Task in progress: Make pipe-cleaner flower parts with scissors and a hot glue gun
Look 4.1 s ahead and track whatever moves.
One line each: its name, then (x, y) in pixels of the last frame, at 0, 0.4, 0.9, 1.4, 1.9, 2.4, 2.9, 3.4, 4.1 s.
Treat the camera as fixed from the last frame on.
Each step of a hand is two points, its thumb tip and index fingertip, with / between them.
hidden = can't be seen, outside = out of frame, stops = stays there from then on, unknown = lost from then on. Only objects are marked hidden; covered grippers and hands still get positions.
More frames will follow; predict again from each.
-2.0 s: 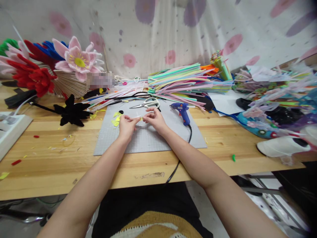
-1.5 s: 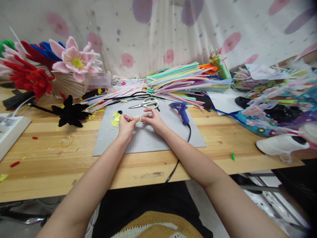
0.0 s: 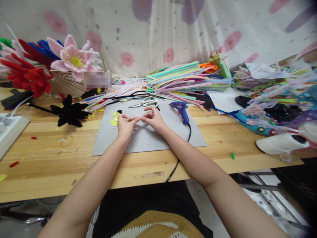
blue hot glue gun: (181, 109) (181, 109) (181, 109) (181, 109) (181, 109) (181, 109) (181, 109) (178, 102) (153, 116)
tiny pale yellow craft piece: (141, 118) (140, 119) (141, 119) (139, 119) (140, 119) (135, 118) stops
left hand: (140, 117)/(127, 116) (141, 118)/(128, 116) (142, 117)/(130, 116) (141, 118)/(127, 116) (140, 118)/(130, 116) (134, 117)/(123, 116) (132, 116)/(121, 115) (132, 116)/(121, 112) (133, 117)/(122, 112)
right hand: (141, 118)/(145, 111) (140, 122)/(143, 112) (140, 121)/(145, 112) (139, 122)/(144, 113) (140, 122)/(145, 113) (162, 124)/(162, 121) (177, 111)/(178, 111) (170, 104)/(168, 108) (149, 121)/(148, 119)

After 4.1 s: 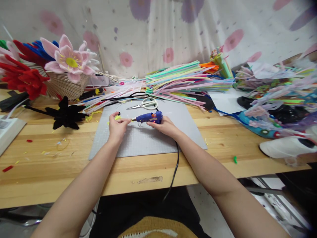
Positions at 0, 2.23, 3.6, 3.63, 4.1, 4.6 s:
blue hot glue gun: (152, 118) (152, 118) (165, 110) (165, 110) (182, 105) (180, 109)
right hand: (147, 123)/(147, 121) (148, 123)/(146, 120) (158, 113)/(161, 118) (158, 113)/(161, 118) (175, 105)/(178, 110) (182, 120)/(192, 118)

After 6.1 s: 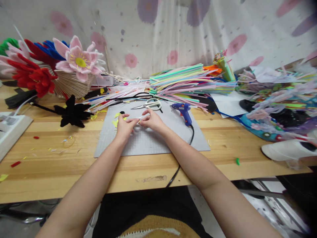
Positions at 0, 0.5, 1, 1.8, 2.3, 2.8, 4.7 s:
right hand: (139, 124)/(143, 116) (140, 124)/(142, 117) (155, 107)/(150, 105) (151, 104)/(148, 103) (137, 119)/(139, 114) (139, 121)/(142, 117) (186, 119)/(192, 118)

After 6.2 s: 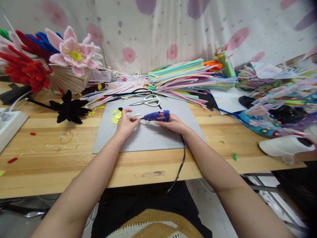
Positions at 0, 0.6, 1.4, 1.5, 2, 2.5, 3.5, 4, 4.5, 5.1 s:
blue hot glue gun: (159, 117) (160, 117) (159, 117) (159, 117) (161, 117) (189, 103) (185, 106) stops
right hand: (155, 123)/(155, 123) (155, 123)/(156, 123) (155, 123)/(157, 124) (155, 123)/(157, 124) (157, 122)/(158, 123) (181, 105)/(182, 111) (142, 123)/(144, 113) (142, 120)/(143, 112) (142, 119)/(145, 115) (142, 117)/(144, 116)

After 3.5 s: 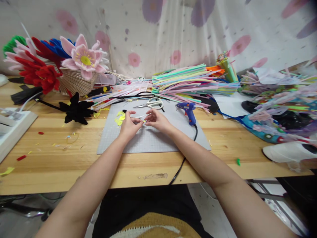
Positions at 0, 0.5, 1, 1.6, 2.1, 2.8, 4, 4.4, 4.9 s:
left hand: (143, 122)/(136, 114) (144, 122)/(136, 114) (144, 122)/(137, 114) (142, 123)/(138, 113) (146, 122)/(138, 114) (143, 120)/(137, 113) (135, 110)/(133, 102) (138, 113)/(142, 106) (128, 106)/(128, 98)
right hand: (145, 125)/(147, 115) (145, 122)/(147, 114) (146, 121)/(148, 118) (146, 119)/(147, 118) (146, 115)/(148, 117) (146, 116)/(148, 117) (159, 114)/(158, 112) stops

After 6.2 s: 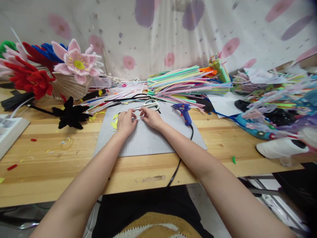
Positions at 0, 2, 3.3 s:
blue hot glue gun: (184, 111) (183, 111) (158, 121)
left hand: (137, 120)/(136, 112) (137, 127)/(138, 129) (137, 126)/(138, 128)
right hand: (143, 118)/(139, 112) (179, 114)/(181, 113) (154, 126)/(155, 126)

